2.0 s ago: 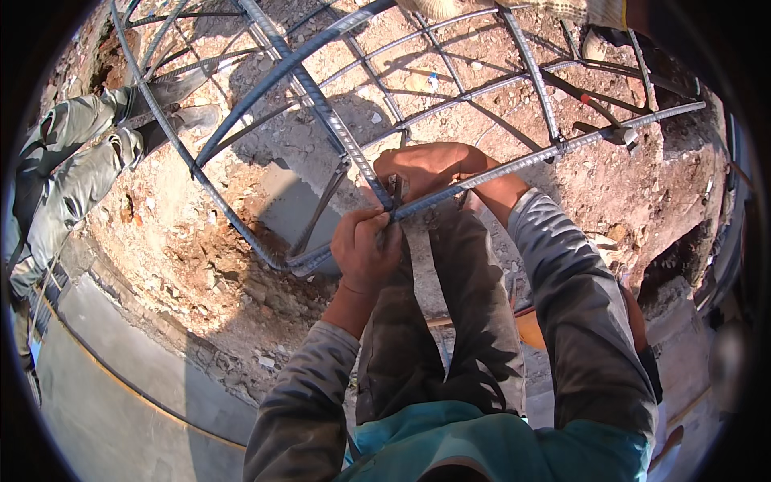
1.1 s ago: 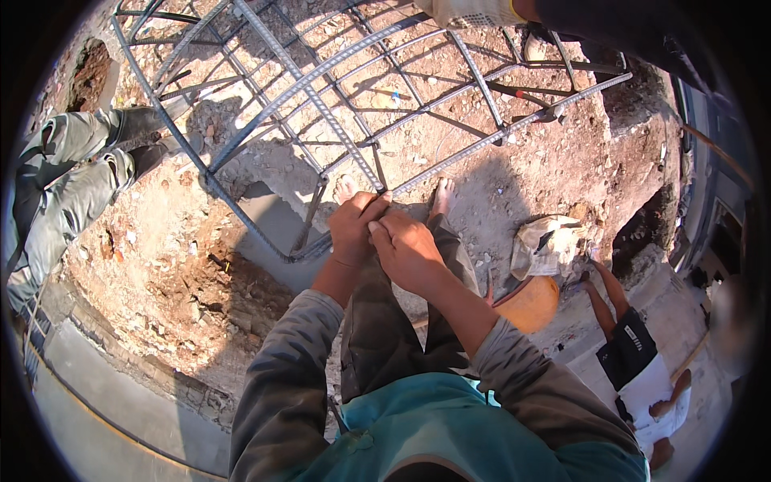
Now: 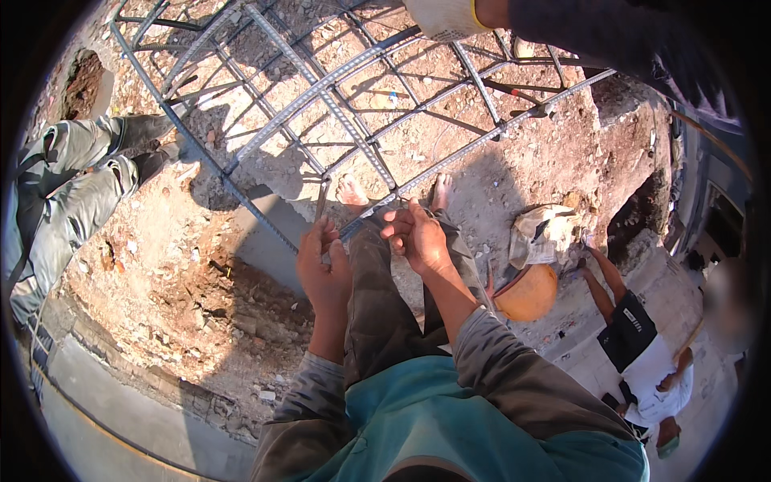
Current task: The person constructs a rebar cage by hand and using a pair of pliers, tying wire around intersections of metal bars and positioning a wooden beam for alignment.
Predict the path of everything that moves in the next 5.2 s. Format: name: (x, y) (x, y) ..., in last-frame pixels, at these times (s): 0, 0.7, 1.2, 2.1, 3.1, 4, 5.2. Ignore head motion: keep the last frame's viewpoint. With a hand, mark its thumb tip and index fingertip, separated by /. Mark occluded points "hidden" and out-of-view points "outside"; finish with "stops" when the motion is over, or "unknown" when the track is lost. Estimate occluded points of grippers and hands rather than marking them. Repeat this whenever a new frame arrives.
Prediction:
pliers with black and red handles: (516, 94) (516, 94) (514, 98) (438, 258) (443, 233) (457, 223) (446, 230)
left hand: (335, 246)/(326, 223) (354, 286)/(348, 265) (408, 285)/(403, 266) (414, 253)/(424, 262) (441, 215)/(453, 213) (451, 188)/(457, 190) (460, 208)/(460, 207)
right hand: (411, 211)/(399, 225) (400, 197)/(391, 207) (512, 108)/(516, 114) (457, 263)/(451, 255) (462, 270)/(470, 228) (505, 250)/(488, 248) (491, 269)/(495, 240)

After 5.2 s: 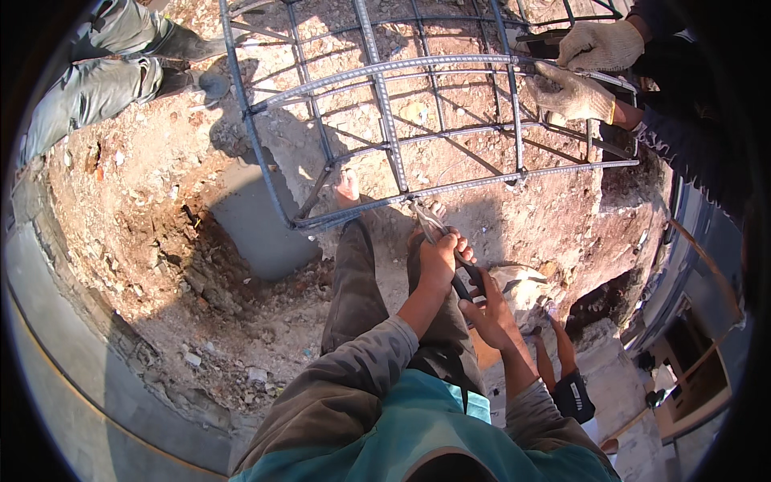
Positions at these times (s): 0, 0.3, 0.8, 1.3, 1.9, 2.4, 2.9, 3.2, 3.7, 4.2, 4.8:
pliers with black and red handles: (447, 247) (437, 244) (435, 246) (432, 243) (418, 248) (419, 236) (420, 245) (459, 261) (608, 210) (544, 162) (544, 162)
left hand: (456, 236)/(456, 235) (448, 242)/(445, 239) (438, 236)/(441, 238) (442, 230)/(435, 236) (422, 236)/(418, 233) (411, 238)/(415, 229) (400, 247)/(413, 256) (446, 259)/(449, 261) (397, 207)/(401, 212) (417, 252)/(409, 245) (406, 157)/(434, 160)
right hand: (465, 303)/(477, 278) (444, 292)/(452, 278) (457, 290)/(464, 276) (445, 287)/(448, 274) (418, 285)/(428, 256) (411, 279)/(437, 251) (442, 269)/(450, 260) (451, 277)/(452, 271) (600, 202)/(609, 186) (536, 192)/(548, 184) (485, 250)/(484, 241)

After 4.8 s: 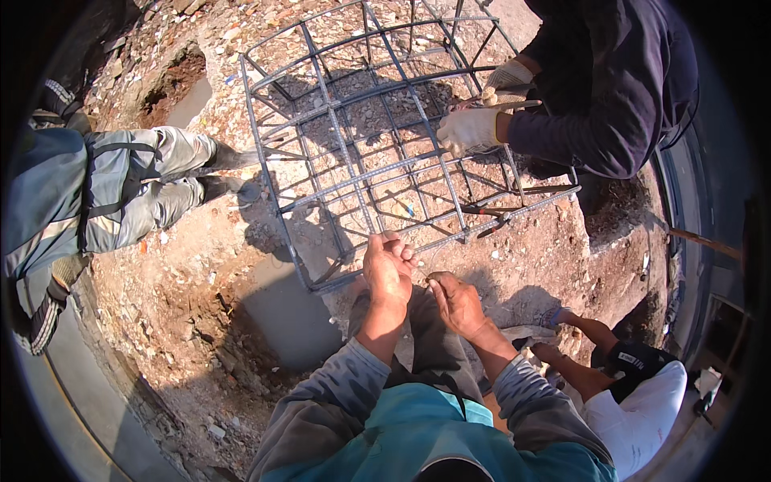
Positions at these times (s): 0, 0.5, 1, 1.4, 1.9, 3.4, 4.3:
long thin tie wire: (417, 271) (391, 353) (406, 427) (400, 406) (373, 422) (329, 419) (335, 358)
left hand: (371, 233)/(390, 233) (244, 305)/(246, 301) (205, 366)/(211, 363) (422, 388)/(440, 378) (355, 424)/(360, 403) (245, 407)/(255, 392) (170, 311)/(168, 288)
right hand: (434, 285)/(432, 279) (524, 381)/(517, 369) (637, 322)/(636, 310) (423, 449)/(402, 416) (389, 427)/(390, 415) (348, 433)/(353, 417) (443, 414)/(455, 393)

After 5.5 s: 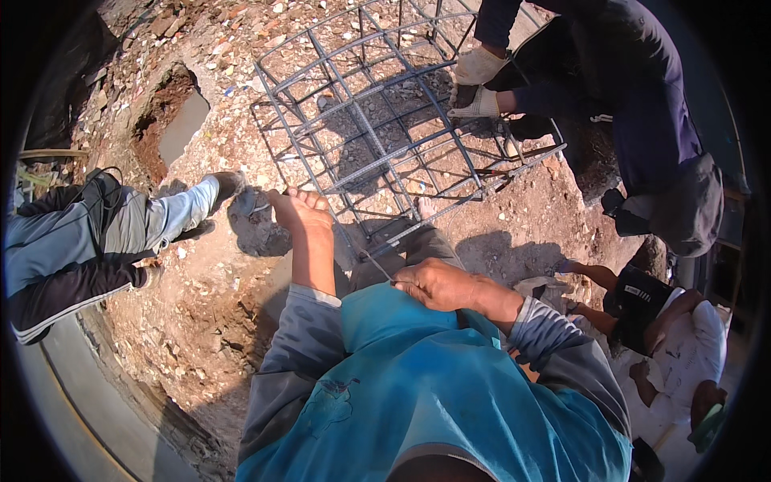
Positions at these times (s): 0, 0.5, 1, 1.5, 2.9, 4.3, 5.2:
long thin tie wire: (359, 247) (383, 203) (388, 187) (386, 161) (386, 171) (384, 186) (381, 184)
left hand: (273, 191)/(291, 195) (280, 180)/(298, 183) (314, 174)/(324, 174) (372, 170)/(371, 167) (382, 170)/(381, 168) (382, 171)/(380, 171) (381, 179)/(377, 170)
right hand: (401, 287)/(400, 284) (446, 234)/(443, 241) (441, 212)/(434, 206) (401, 152)/(395, 152) (392, 168)/(389, 172) (384, 198)/(382, 194) (381, 187)/(376, 191)

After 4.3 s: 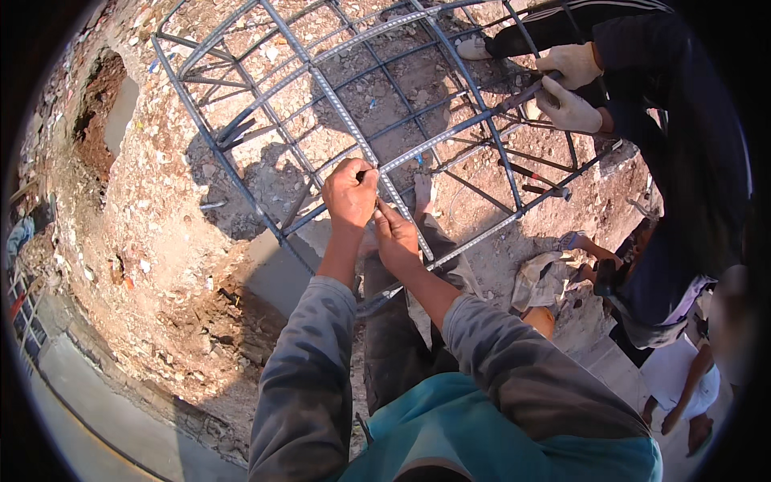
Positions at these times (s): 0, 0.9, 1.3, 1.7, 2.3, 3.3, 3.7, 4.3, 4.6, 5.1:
pliers with black and red handles: (542, 186) (542, 186) (542, 186) (542, 186) (542, 186) (542, 186) (542, 186) (535, 183) (556, 209) (516, 198)
long thin tie wire: (376, 190) (374, 178) (384, 174) (382, 176) (383, 171) (388, 167) (396, 168) (381, 172) stops
left hand: (373, 174)/(369, 173) (372, 187)/(365, 175) (367, 184)/(366, 177) (386, 180)/(381, 169) (380, 169)/(382, 165) (304, 298)/(290, 282) (332, 287)/(321, 266) (374, 280)/(371, 263) (397, 299)/(393, 283) (494, 186)/(504, 193)
right hand: (378, 214)/(374, 202) (370, 185)/(363, 189) (402, 179)/(401, 186) (383, 203)/(391, 203) (404, 174)/(406, 172) (407, 172)/(415, 158) (402, 157)/(398, 169) (536, 199)/(546, 194) (569, 231)/(569, 226) (539, 221)/(543, 209)

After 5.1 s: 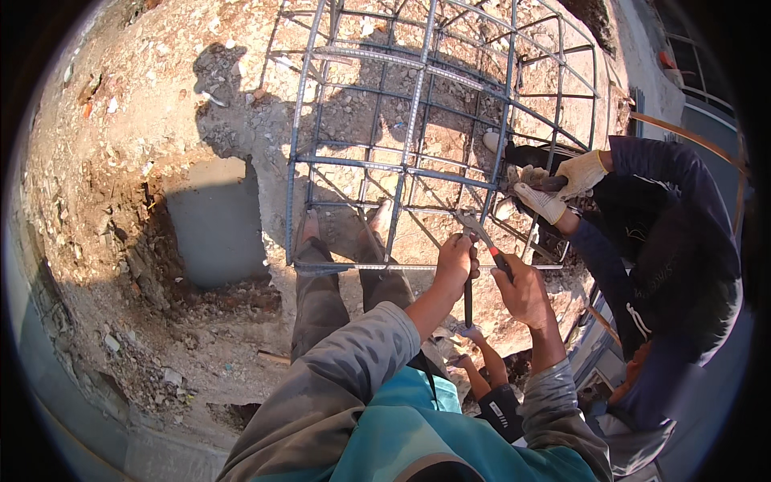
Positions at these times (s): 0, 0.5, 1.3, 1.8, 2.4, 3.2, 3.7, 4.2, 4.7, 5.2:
pliers with black and red handles: (482, 251) (462, 181) (476, 156) (486, 184) (486, 196) (484, 212) (488, 195) (474, 219) (445, 229) (422, 225)
left hand: (469, 235)/(473, 244) (456, 182)/(453, 188) (456, 150)/(464, 163) (444, 200)/(394, 156) (479, 203)/(481, 192) (475, 204)/(472, 193) (472, 206)/(484, 177) (460, 231)/(462, 225) (436, 216)/(438, 216) (419, 196)/(434, 206)
right hand: (497, 271)/(501, 266) (469, 183)/(479, 176) (500, 185)/(484, 142) (514, 207)/(505, 173) (490, 228)/(500, 225) (472, 207)/(479, 234) (490, 225)/(501, 180) (463, 241)/(488, 211) (465, 237)/(452, 237) (453, 244)/(431, 240)

